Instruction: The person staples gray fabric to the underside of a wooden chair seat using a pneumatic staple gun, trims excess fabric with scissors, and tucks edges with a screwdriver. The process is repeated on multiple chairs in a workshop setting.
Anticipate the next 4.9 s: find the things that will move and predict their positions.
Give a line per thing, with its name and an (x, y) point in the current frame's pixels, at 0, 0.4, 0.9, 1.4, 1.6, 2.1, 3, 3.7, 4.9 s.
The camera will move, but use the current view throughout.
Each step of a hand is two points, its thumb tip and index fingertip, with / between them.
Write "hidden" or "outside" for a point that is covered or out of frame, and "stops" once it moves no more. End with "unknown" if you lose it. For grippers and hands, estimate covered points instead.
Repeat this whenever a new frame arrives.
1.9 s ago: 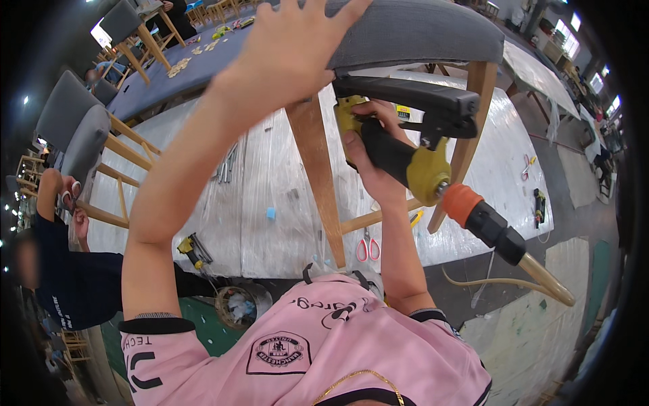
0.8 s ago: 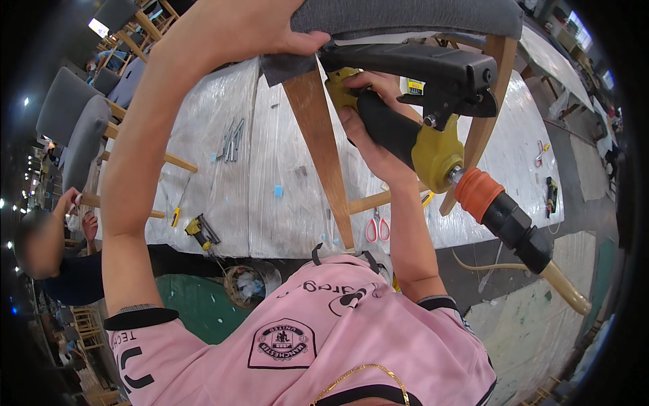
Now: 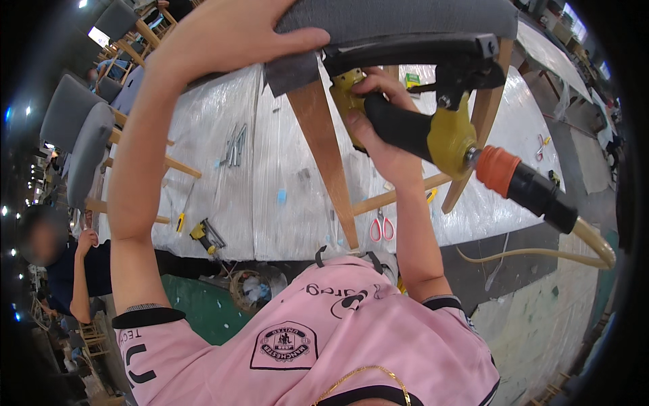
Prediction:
wooden chair with gray upholstery: (390, 22) (374, 28) (370, 28) (333, 22) (381, 23) outside (256, 0) outside (430, 72)
yellow and black pneumatic staple gun: (411, 110) (412, 113) (431, 104) (437, 86) (436, 95) (500, 198) (430, 231) (425, 228) (425, 228)
scissors with red and white handles: (381, 224) (381, 224) (381, 224) (381, 224) (381, 224) (381, 224) (381, 224) (383, 220) (465, 223)
left hand: (319, 40)/outside (314, 45)/outside (323, 54)/outside (302, 48)/outside (299, 19)/outside outside (159, 14)/(164, 5) outside (525, 140)/(536, 108)
right hand: (349, 116)/(356, 87) (352, 121)/(351, 98) (374, 121)/(369, 85) (369, 112)/(368, 79) (367, 120)/(368, 74) (496, 192)/(492, 174) (410, 224)/(402, 237) (376, 233)/(386, 226) (452, 222)/(463, 215)

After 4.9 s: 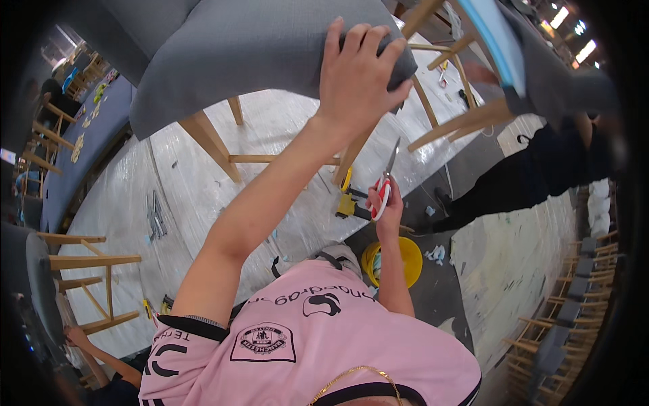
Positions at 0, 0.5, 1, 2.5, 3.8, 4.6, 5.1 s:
wooden chair with gray upholstery: (274, 66) (282, 62) (282, 61) (281, 59) (263, 44) (174, 93) (146, 70)
scissors with red and white handles: (384, 185) (379, 187) (365, 155) (359, 143) (317, 216) stops
left hand: (402, 79)/(400, 43) (338, 125)/(334, 104) (353, 90)/(342, 77) (356, 91)/(346, 84) (158, 105)/(170, 97) (78, 194)/(78, 190) (225, 42)/(217, 13)
right hand: (373, 188)/(382, 177) (361, 187)/(364, 165) (348, 154)/(346, 136) (341, 139)/(342, 129) (378, 136)/(375, 130) (286, 117)/(287, 115) (266, 105)/(274, 104)

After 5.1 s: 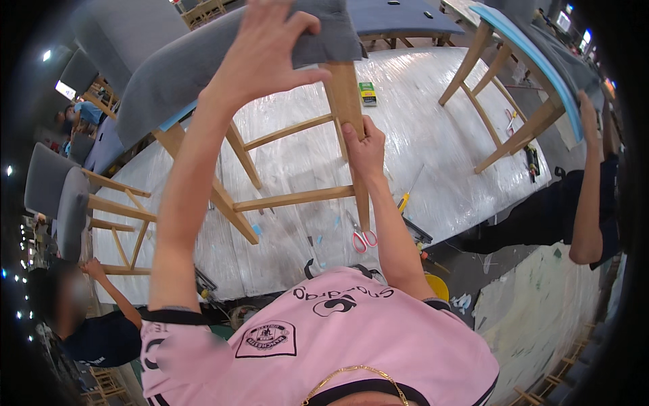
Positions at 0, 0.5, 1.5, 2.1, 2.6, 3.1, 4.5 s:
wooden chair with gray upholstery: (228, 61) (220, 80) (229, 78) (251, 63) (254, 63) (251, 65) (231, 80)
left hand: (314, 56)/(310, 25) (315, 51)/(301, 44) (326, 36)/outside (329, 1)/outside (329, 33)/outside (322, 69)/(342, 1) (330, 65)/outside
right hand: (342, 123)/(349, 122) (348, 110)/(358, 99) (331, 77)/(322, 93) (325, 58)/(297, 67) (323, 67)/(301, 84) (321, 76)/(304, 82) (385, 202)/(377, 202)

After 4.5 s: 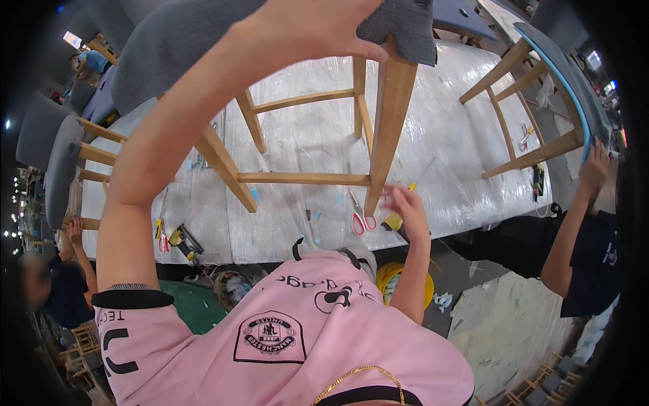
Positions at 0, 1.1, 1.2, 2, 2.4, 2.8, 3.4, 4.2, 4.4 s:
wooden chair with gray upholstery: (264, 25) (265, 5) outside (293, 7) (300, 13) (300, 25) (312, 38) (320, 38) (307, 39)
left hand: (385, 35)/outside (358, 3)/outside outside (382, 2)/outside outside (410, 17)/outside (380, 52)/outside (409, 19)/outside (393, 44)/outside
right hand: (395, 190)/(386, 187) (414, 1)/outside outside (360, 85)/(359, 67) (376, 34)/(343, 46) (379, 54)/(338, 60) (383, 69)/(369, 60) (384, 58)/(362, 67) (377, 57)/(357, 65)

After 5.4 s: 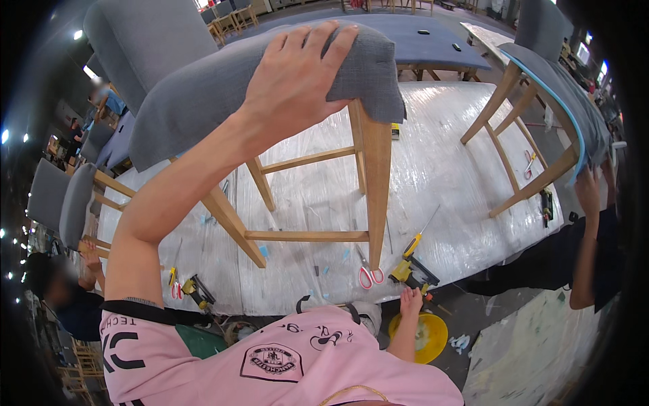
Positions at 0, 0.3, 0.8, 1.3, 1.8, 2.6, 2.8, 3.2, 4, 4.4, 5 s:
wooden chair with gray upholstery: (269, 96) (266, 100) (254, 109) (267, 105) (267, 98) (270, 96) (268, 93) (307, 75) (300, 93) (336, 75) (307, 89)
yellow and black pneumatic staple gun: (414, 275) (413, 276) (426, 282) (408, 244) (335, 192) (407, 259) (437, 247) (438, 265) (428, 267) stops
scissors with red and white handles: (368, 273) (368, 273) (368, 273) (368, 273) (368, 273) (368, 273) (368, 273) (368, 273) (367, 263) (383, 255) (479, 178)
left hand: (344, 93)/(356, 29) (349, 101)/(364, 33) (347, 108)/(361, 44) (355, 93)/(373, 35) (333, 98)/(368, 40) (345, 95)/(359, 29) (344, 89)/(346, 23) (317, 84)/(347, 23) (331, 196)/(306, 183) (335, 150)/(342, 148) (363, 133)/(363, 133)
right hand: (418, 286)/(412, 287) (414, 274)/(406, 280) (431, 262)/(428, 262) (373, 223)/(387, 198) (309, 186)/(328, 180) (392, 236)/(409, 238) (425, 247)/(433, 241) (429, 260)/(423, 260) (357, 283)/(352, 280) (369, 270)/(366, 263) (446, 200)/(433, 170)

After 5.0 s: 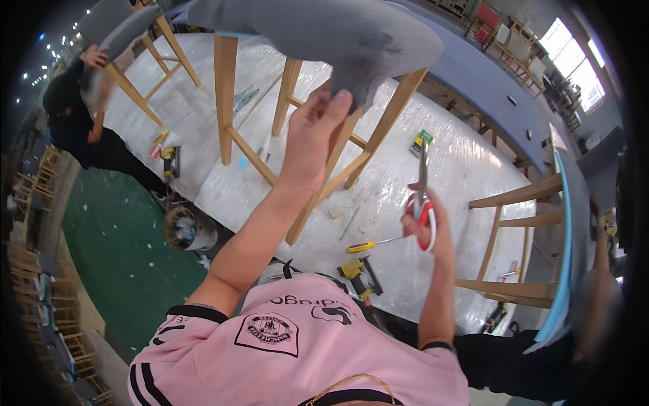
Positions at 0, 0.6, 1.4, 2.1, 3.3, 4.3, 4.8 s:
wooden chair with gray upholstery: (319, 36) (302, 35) (301, 41) (299, 39) (285, 49) (287, 41) (260, 28)
scissors with red and white handles: (424, 203) (400, 152) (396, 153) (391, 148) (458, 120) (443, 115) (423, 102)
small gray fabric scrap: hidden hidden hidden hidden (283, 109) (199, 120) (158, 130)
left hand: (343, 94)/(349, 98) (351, 95)/(359, 108) (350, 106)/(354, 117) (340, 100)/(349, 111) (291, 114)/(306, 115) (256, 136)/(217, 114) (157, 128)/(150, 120)
right hand: (401, 218)/(409, 186) (409, 171)/(422, 151) (410, 173)/(426, 160) (402, 160)/(414, 151) (473, 116)/(451, 107) (451, 100)/(436, 93) (436, 84)/(421, 80)

